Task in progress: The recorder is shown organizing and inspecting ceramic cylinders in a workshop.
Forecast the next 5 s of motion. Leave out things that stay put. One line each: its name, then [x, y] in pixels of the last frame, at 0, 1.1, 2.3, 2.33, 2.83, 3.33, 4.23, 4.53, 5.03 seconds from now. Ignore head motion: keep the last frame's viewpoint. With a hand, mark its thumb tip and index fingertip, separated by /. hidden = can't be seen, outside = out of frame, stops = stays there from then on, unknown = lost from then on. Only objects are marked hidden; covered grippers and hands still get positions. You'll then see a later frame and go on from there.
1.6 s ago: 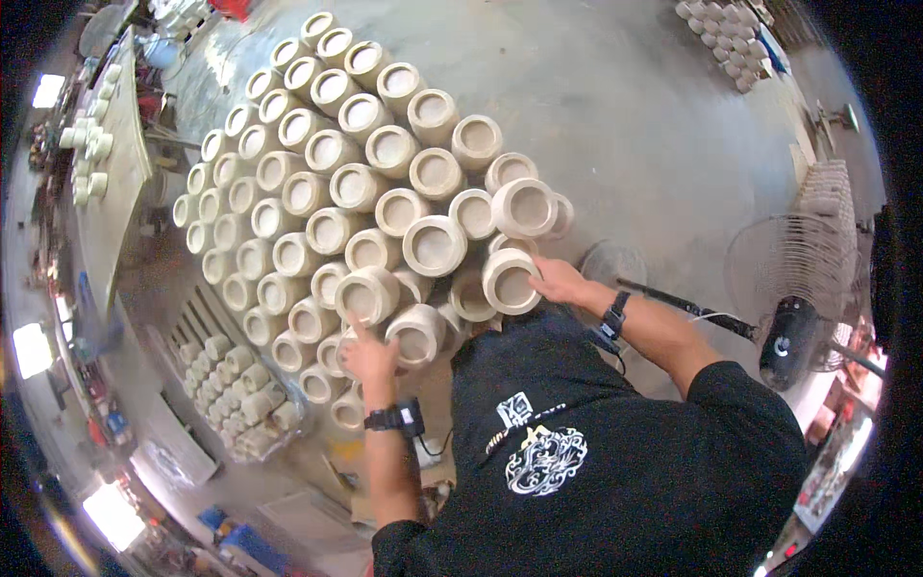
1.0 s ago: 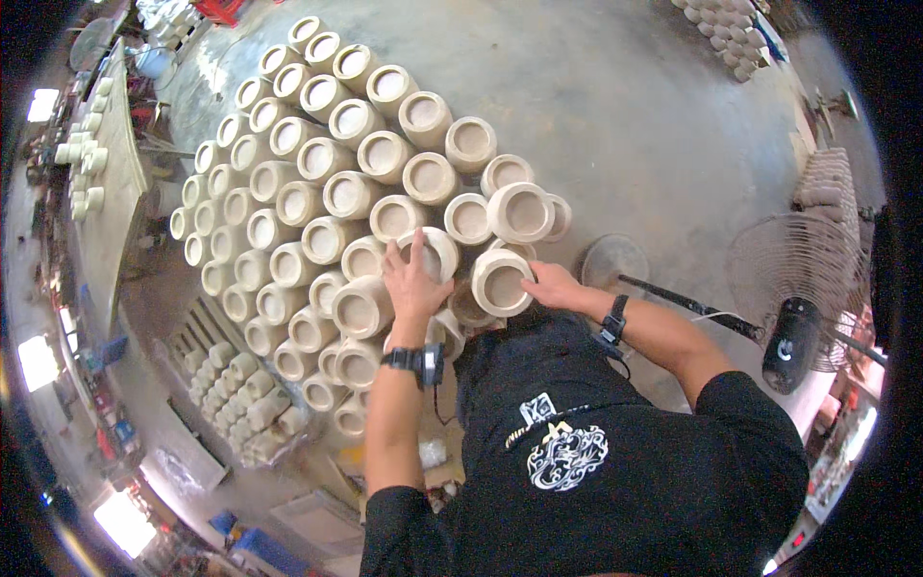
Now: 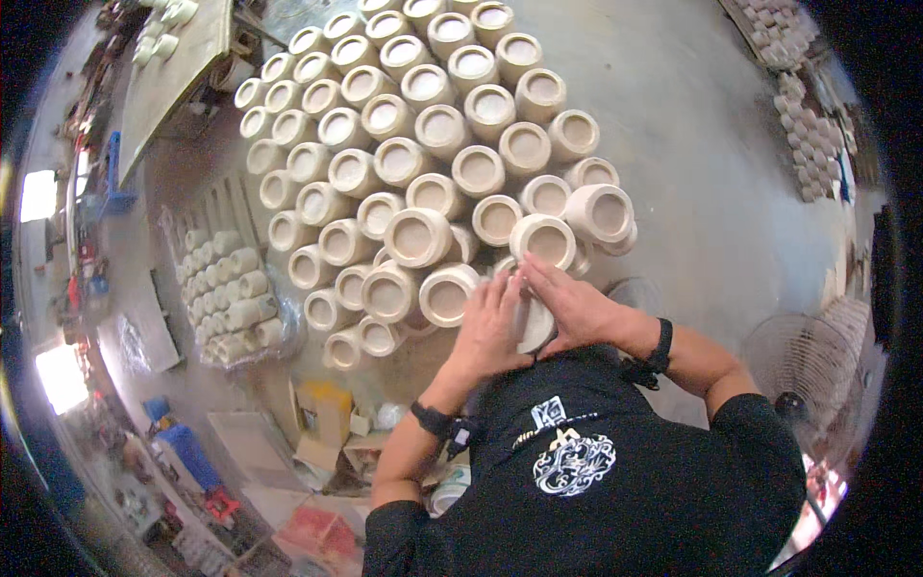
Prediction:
cream ceramic cylinder: [528, 320] [543, 308] [489, 267] [489, 267] [490, 267] [479, 268] [484, 277] stops
cream ceramic cylinder: [417, 237] [417, 237] [417, 237] [417, 237] [417, 237] [417, 237] [420, 222] [417, 226] [321, 330]
cream ceramic cylinder: [448, 296] [448, 296] [435, 297] [435, 298] [438, 295] [429, 300] stops
cream ceramic cylinder: [387, 293] [384, 293] [378, 315] [378, 315] [383, 315] [381, 315] [380, 325] stops
left hand: [528, 354]/[519, 271] [428, 301]/[390, 279] [419, 301]/[404, 293] [419, 301]/[404, 293] [428, 294]/[412, 289] [423, 317]/[362, 300] [435, 355]/[375, 343] [418, 361]/[369, 357] [406, 408]/[386, 400]
right hand: [545, 352]/[527, 265] [562, 344]/[551, 269] [511, 302]/[480, 252] [510, 301]/[480, 249] [507, 298]/[479, 244] [486, 285]/[475, 226] [430, 253]/[419, 193] [429, 240]/[414, 183] [362, 337]/[318, 293]

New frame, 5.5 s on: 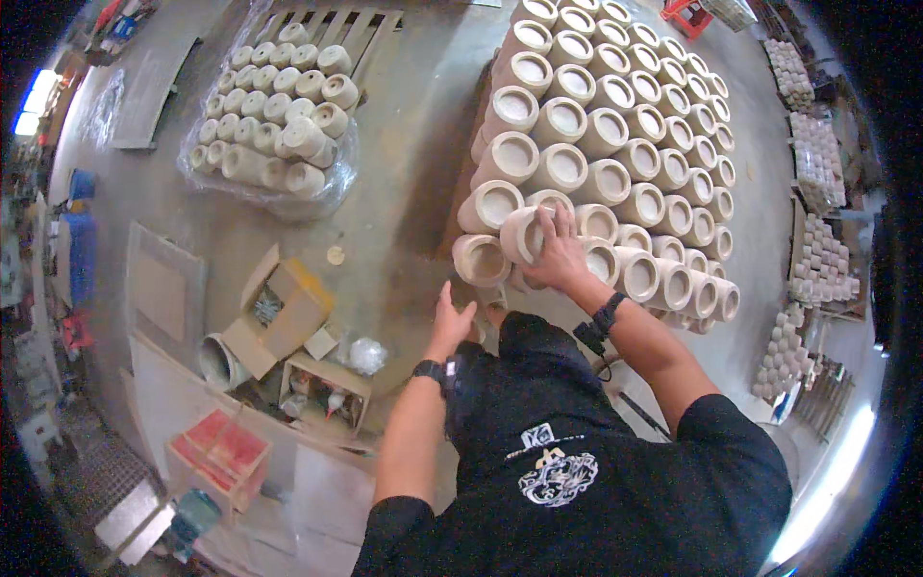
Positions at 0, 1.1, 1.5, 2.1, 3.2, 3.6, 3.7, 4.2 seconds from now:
cream ceramic cylinder: [528, 237] [525, 247] [532, 251] [527, 248] [544, 247] stops
left hand: [473, 301]/[446, 282] [475, 273]/[456, 259] [476, 280]/[445, 273] [504, 278]/[474, 243] [359, 353]/[359, 356] [311, 315]/[315, 321] [301, 288]/[309, 298] [325, 223]/[327, 228]
right hand: [531, 270]/[547, 205] [529, 288]/[541, 227] [572, 296]/[602, 236] [568, 302]/[585, 243] [500, 296]/[499, 266] [382, 293]/[379, 270] [378, 284]/[378, 265] [390, 197]/[397, 182]

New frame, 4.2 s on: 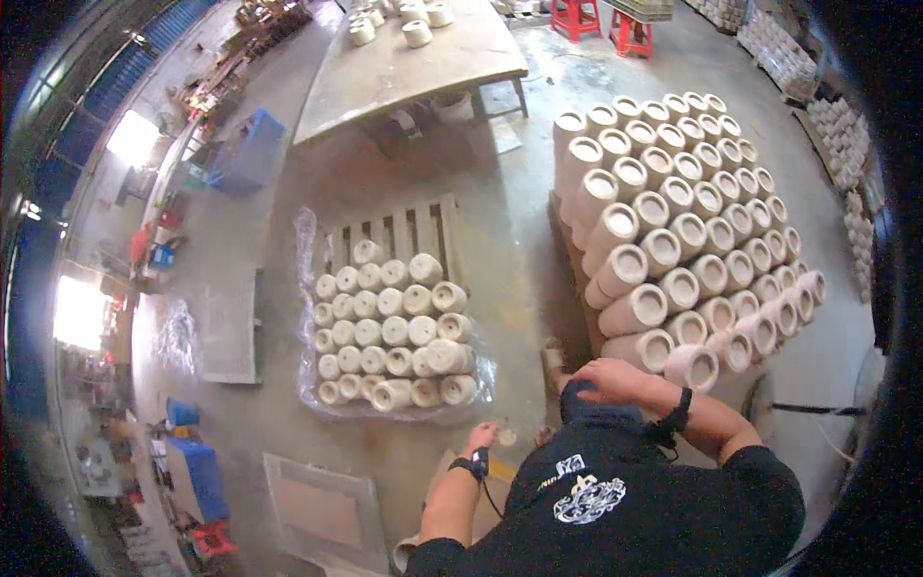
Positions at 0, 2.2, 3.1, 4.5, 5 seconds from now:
left hand: [495, 423]/[496, 425] [434, 301]/[436, 304] [281, 213]/[283, 219] [271, 139]/[271, 143] [309, 82]/[310, 84]
right hand: [580, 399]/[575, 382] [361, 157]/[367, 154] [266, 182]/[273, 181] [319, 84]/[325, 88] [339, 63]/[343, 66]

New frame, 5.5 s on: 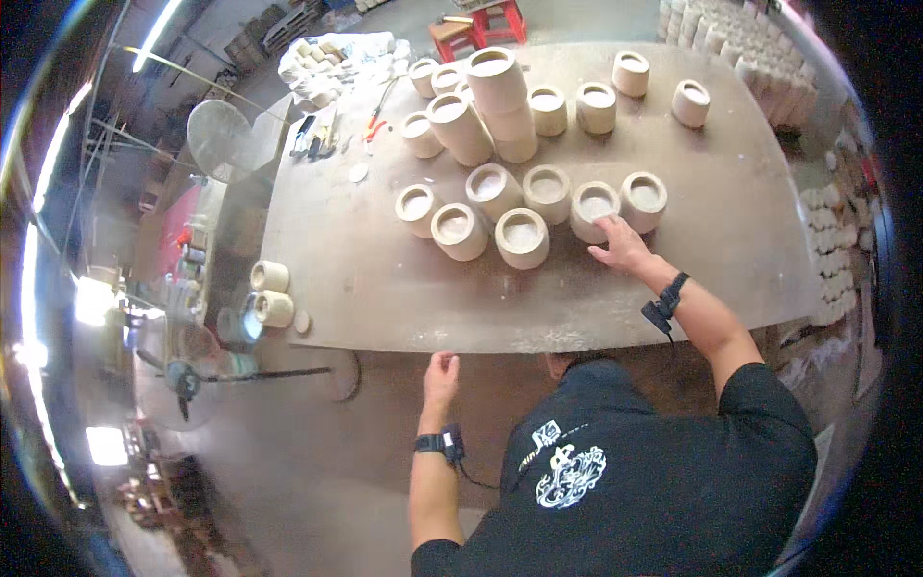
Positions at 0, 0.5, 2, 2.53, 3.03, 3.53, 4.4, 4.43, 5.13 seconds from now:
cream ceramic cylinder: [418, 208] [418, 208] [421, 213] [439, 219] [437, 219] [443, 219] [443, 222] [443, 222] [453, 227]
cream ceramic cylinder: [457, 231] [457, 231] [463, 242] [467, 263] [472, 261] [473, 264] [473, 268] [473, 268] [488, 269]
cream ceramic cylinder: [596, 211] [596, 211] [602, 223] [575, 282] [566, 276] [570, 277] [566, 279] [566, 279] [574, 287]
cream ceramic cylinder: [642, 201] [642, 201] [643, 201] [593, 225] [584, 215] [588, 221] stops
cream ceramic cylinder: [522, 237] [523, 237] [529, 251] [529, 251] [529, 251] [531, 249] [533, 246] [533, 246] [547, 250]
cream ceramic cylinder: [492, 189] [492, 189] [492, 189] [492, 189] [492, 189] [494, 193] [494, 204] [494, 204] [505, 210]
left hand: [455, 359]/[449, 356] [439, 307]/[419, 286] [445, 242]/[447, 227] [461, 257]/[464, 248] [463, 258]/[488, 217] [467, 258]/[498, 229] [473, 259]/[483, 251] [473, 258]/[482, 251] [486, 255]/[490, 252]
right hand: [591, 249]/[594, 225] [521, 276]/[525, 218] [625, 229]/[628, 209] [593, 274]/[582, 265] [581, 274]/[539, 234] [574, 255]/[541, 242] [572, 257]/[547, 240] [573, 259]/[547, 240] [588, 277]/[563, 243]

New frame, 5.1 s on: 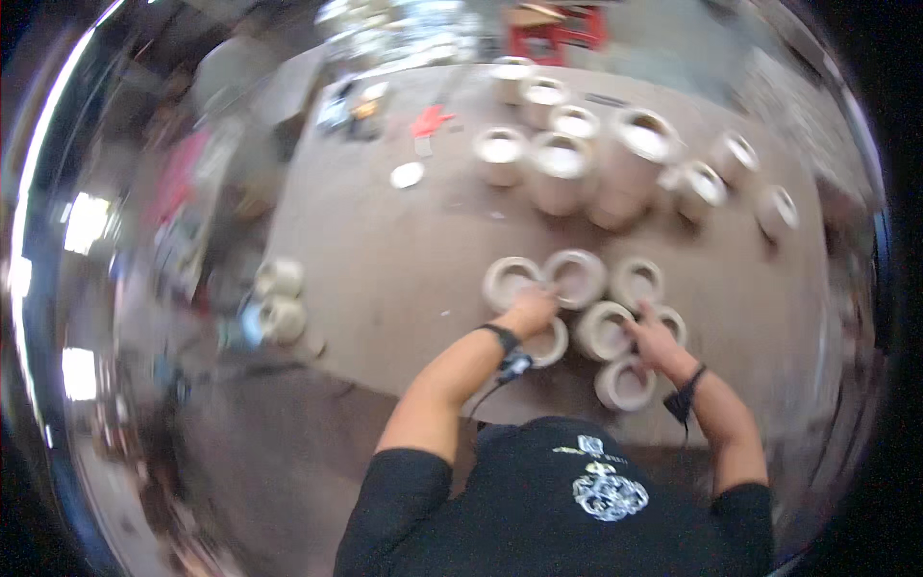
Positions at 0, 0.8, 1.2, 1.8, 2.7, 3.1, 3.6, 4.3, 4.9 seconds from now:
cream ceramic cylinder: [513, 286] [497, 289] [505, 291] [505, 284] [501, 284] [507, 287] [503, 282] [502, 324] [635, 401]
cream ceramic cylinder: [541, 339] [530, 337] [531, 348] [529, 343] [528, 344] [529, 342] [524, 339] [523, 376] [616, 447]
cream ceramic cylinder: [626, 384] [619, 378] [615, 401] [610, 405] [610, 406] [610, 405] [606, 404] [605, 474] [558, 546]
cream ceramic cylinder: [663, 329] [655, 321] [660, 353] [658, 350] [656, 348] [654, 348] [648, 355] [648, 486] [551, 576]
cream ceramic cylinder: [574, 278] [555, 279] [571, 290] [571, 274] [578, 270] stops
left hand: [537, 316]/[540, 311] [531, 321]/[534, 311] [528, 332]/[534, 321] [523, 324]/[542, 307] [524, 326]/[534, 319] [518, 325]/[526, 309] [516, 321]/[520, 305] [512, 353]/[513, 339] [624, 429]/[620, 418]
right hand: [635, 366]/[620, 325] [634, 364]/[621, 327] [630, 386]/[622, 350] [625, 399]/[620, 345] [621, 396]/[621, 358] [625, 402]/[633, 366] [617, 392]/[619, 383] [621, 484]/[630, 472] [555, 561]/[557, 560]

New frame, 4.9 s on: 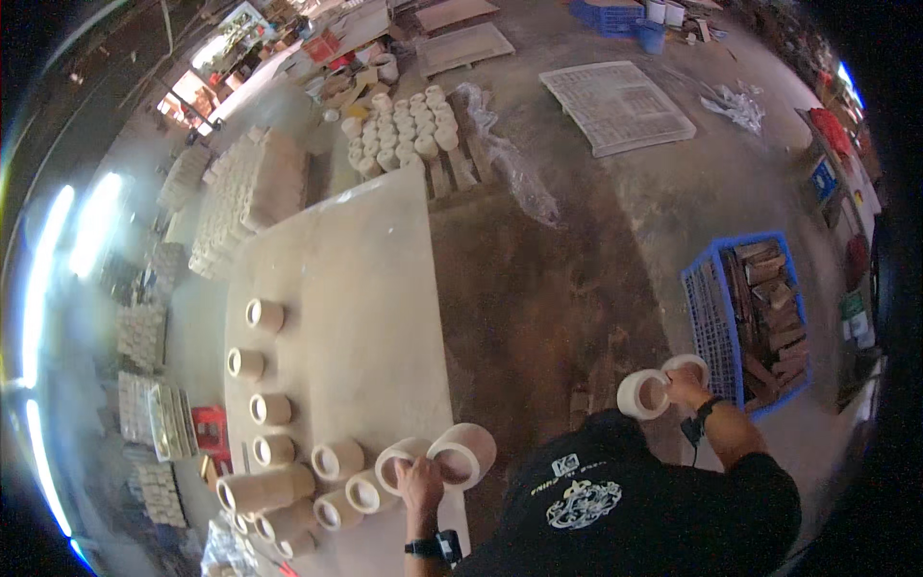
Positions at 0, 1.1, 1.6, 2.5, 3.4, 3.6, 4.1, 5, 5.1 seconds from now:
cream ceramic cylinder: [404, 466] [428, 211] [396, 223] [361, 223] [257, 221] [245, 213] [240, 210] [246, 200] [246, 197]
cream ceramic cylinder: [461, 456] [475, 204] [429, 202] [379, 197] [279, 203] [266, 197] [258, 193] stops
cream ceramic cylinder: [643, 394] [650, 250] [548, 129] [410, 122] [336, 137] [327, 137] [292, 143] [260, 170] [259, 173]
cream ceramic cylinder: [685, 375] hidden [559, 102] [410, 98] [336, 117] [329, 116] [299, 132] [262, 155] [262, 159]
left hand: [433, 465]/[429, 467] [453, 209]/[451, 211] [412, 208]/[412, 219] [372, 206]/[370, 215] [268, 210]/[267, 217] [257, 202]/[255, 207] [250, 198]/[249, 206] [251, 192]/[252, 200] [252, 188]/[253, 196]
right hand: [662, 387]/[663, 381] [669, 249]/[667, 247] [556, 115]/[553, 115] [410, 110]/[411, 110] [336, 127]/[338, 129] [328, 125]/[330, 125] [295, 132]/[296, 133] [259, 165]/[261, 165] [259, 168]/[260, 169]

